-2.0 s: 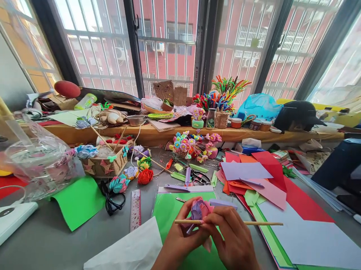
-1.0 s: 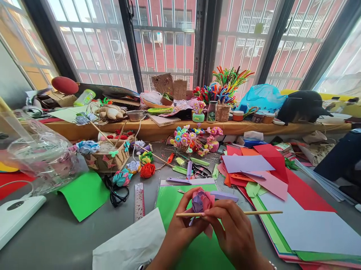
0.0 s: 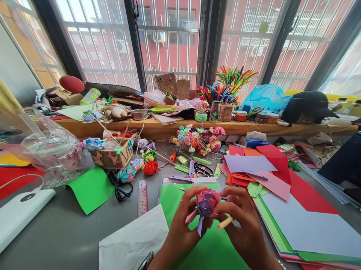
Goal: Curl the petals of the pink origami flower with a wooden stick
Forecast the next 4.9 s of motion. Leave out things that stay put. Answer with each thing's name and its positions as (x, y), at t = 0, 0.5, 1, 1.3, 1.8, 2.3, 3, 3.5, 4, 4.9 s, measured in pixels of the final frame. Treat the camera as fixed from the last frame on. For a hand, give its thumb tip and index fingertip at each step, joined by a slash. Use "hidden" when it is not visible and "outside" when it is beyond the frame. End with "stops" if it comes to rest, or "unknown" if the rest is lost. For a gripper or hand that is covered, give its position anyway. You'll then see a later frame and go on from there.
pink and purple origami flower: (206, 204) (202, 203) (196, 197) (197, 197) (198, 189) (199, 193) (201, 210) (210, 233) (212, 253) (208, 246)
wooden stick: (232, 218) (238, 217) (235, 212) (232, 206) (230, 203) (229, 204) (225, 209) (227, 215) (225, 222) (224, 220)
left hand: (215, 220)/(205, 191) (208, 214)/(200, 186) (195, 203)/(196, 189) (198, 199)/(196, 192) (199, 200)/(198, 191) (197, 202)/(191, 185) (199, 207)/(206, 209) (208, 219)/(209, 222) (211, 235)/(207, 230) (207, 225)/(206, 224)
right hand: (219, 208)/(215, 214) (218, 214)/(218, 205) (218, 208)/(212, 207) (214, 207)/(211, 211) (214, 200)/(217, 212) (213, 201)/(218, 213) (210, 209)/(208, 214) (210, 219)/(205, 216) (207, 232)/(214, 230) (208, 226)/(210, 224)

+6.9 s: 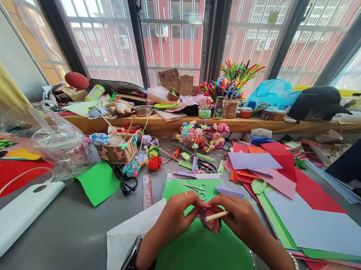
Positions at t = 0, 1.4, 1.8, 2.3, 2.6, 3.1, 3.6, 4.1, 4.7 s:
pink and purple origami flower: (212, 220) (209, 215) (208, 215) (210, 209) (213, 208) (214, 202) (206, 198) (210, 212) (208, 195)
wooden stick: (226, 213) (228, 216) (228, 218) (240, 212) (235, 203) (240, 199) (247, 209) (243, 212) (243, 220)
left hand: (201, 208)/(205, 211) (201, 205)/(206, 207) (201, 205)/(207, 206) (205, 206)/(201, 183) (209, 209)/(211, 192) (218, 233)/(198, 175) (213, 218)/(209, 187) (205, 220)/(213, 216) (198, 202)/(208, 190)
right hand: (214, 208)/(208, 210) (213, 208)/(207, 207) (214, 207)/(206, 208) (222, 200)/(216, 200) (221, 199)/(216, 197) (224, 196)/(221, 192) (225, 201)/(218, 193) (218, 218)/(223, 212) (218, 211)/(217, 211)

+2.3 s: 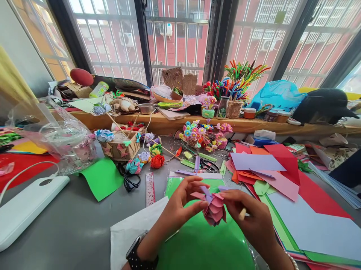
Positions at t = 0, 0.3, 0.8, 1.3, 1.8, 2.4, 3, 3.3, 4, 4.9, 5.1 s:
pink and purple origami flower: (214, 208) (217, 207) (217, 201) (210, 197) (213, 211) (212, 194) (212, 198) (211, 195) (214, 204) (211, 199) (209, 195)
wooden stick: (244, 212) (239, 203) (243, 200) (251, 209) (247, 212) (247, 220) (241, 222) (242, 225) (244, 218) (248, 194) (247, 193)
left hand: (209, 205)/(205, 182) (213, 208)/(214, 191) (221, 232)/(201, 174) (217, 216)/(213, 186) (209, 219)/(216, 215) (202, 200)/(212, 189) (209, 199)/(213, 183) (210, 194)/(219, 192) (211, 212)/(212, 190) (207, 203)/(208, 184) (204, 197)/(207, 185)
right hand: (226, 200)/(220, 199) (224, 199)/(219, 196) (227, 195)/(224, 191) (229, 201)/(222, 193) (221, 217)/(226, 211) (222, 210)/(220, 210) (222, 209)/(219, 213) (221, 208)/(219, 209) (221, 218)/(223, 220) (236, 203)/(227, 182) (242, 195)/(230, 184)

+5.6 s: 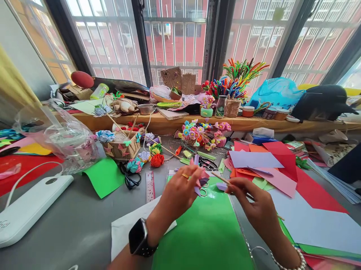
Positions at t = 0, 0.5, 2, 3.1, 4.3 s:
pink and purple origami flower: (200, 177) (209, 182) (207, 187) (209, 195) (211, 186)
wooden stick: (243, 192) (246, 190) (235, 198) (238, 205) (243, 200)
left hand: (195, 186)/(204, 172) (211, 191)/(226, 188) (204, 185)/(203, 177) (208, 188)/(209, 186) (209, 195)/(210, 192)
right hand: (231, 187)/(227, 186) (236, 182)/(231, 182) (219, 195)/(217, 194) (219, 192)/(218, 208) (217, 196)/(210, 193)

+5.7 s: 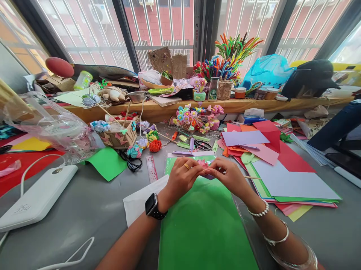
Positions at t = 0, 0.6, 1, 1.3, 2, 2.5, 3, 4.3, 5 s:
pink and purple origami flower: (205, 169) (206, 170) (204, 168) (201, 165) (200, 164) (202, 163) (202, 164) (203, 160) (204, 156)
wooden stick: (228, 174) (229, 171) (227, 169) (225, 168) (226, 169) (226, 169) (226, 167) (231, 167) (235, 161)
left hand: (202, 171)/(204, 171) (203, 170)/(201, 164) (208, 175)/(203, 156) (207, 173)/(204, 158) (204, 170)/(203, 155) (204, 170)/(202, 154) (203, 170)/(203, 154) (203, 169)/(195, 147) (196, 159)/(205, 159)
right hand: (205, 168)/(208, 175) (208, 166)/(207, 171) (208, 166)/(208, 171) (207, 167)/(209, 171) (207, 167)/(207, 169) (210, 167)/(209, 168) (210, 170)/(213, 164) (213, 166)/(214, 164) (218, 161)/(217, 159)

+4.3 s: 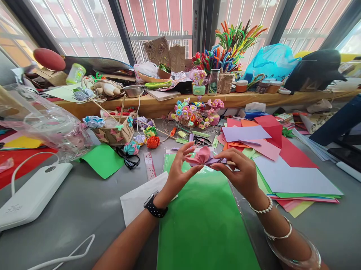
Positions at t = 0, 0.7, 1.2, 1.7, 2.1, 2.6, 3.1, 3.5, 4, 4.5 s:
pink and purple origami flower: (202, 157) (203, 153) (206, 149) (203, 148) (205, 154) (205, 155) (203, 156) (201, 156) (203, 162) (206, 181)
wooden stick: (232, 164) (236, 158) (236, 158) (232, 161) (227, 165) (224, 167) (226, 163) (225, 164) (223, 169) (226, 164)
left hand: (202, 166)/(194, 143) (195, 156)/(205, 156) (198, 160)/(199, 156) (194, 156)/(194, 155) (200, 167)/(204, 163) (201, 167)/(204, 159) (201, 166)/(206, 160) (201, 168)/(207, 162) (198, 163)/(202, 157) (202, 167)/(199, 164)
right hand: (213, 163)/(214, 161) (218, 157)/(218, 155) (220, 154)/(219, 154) (216, 157)/(216, 156) (209, 166)/(209, 154) (214, 167)/(207, 165) (216, 164)/(209, 162) (214, 165)/(208, 162) (211, 166)/(204, 167) (209, 166)/(208, 165)

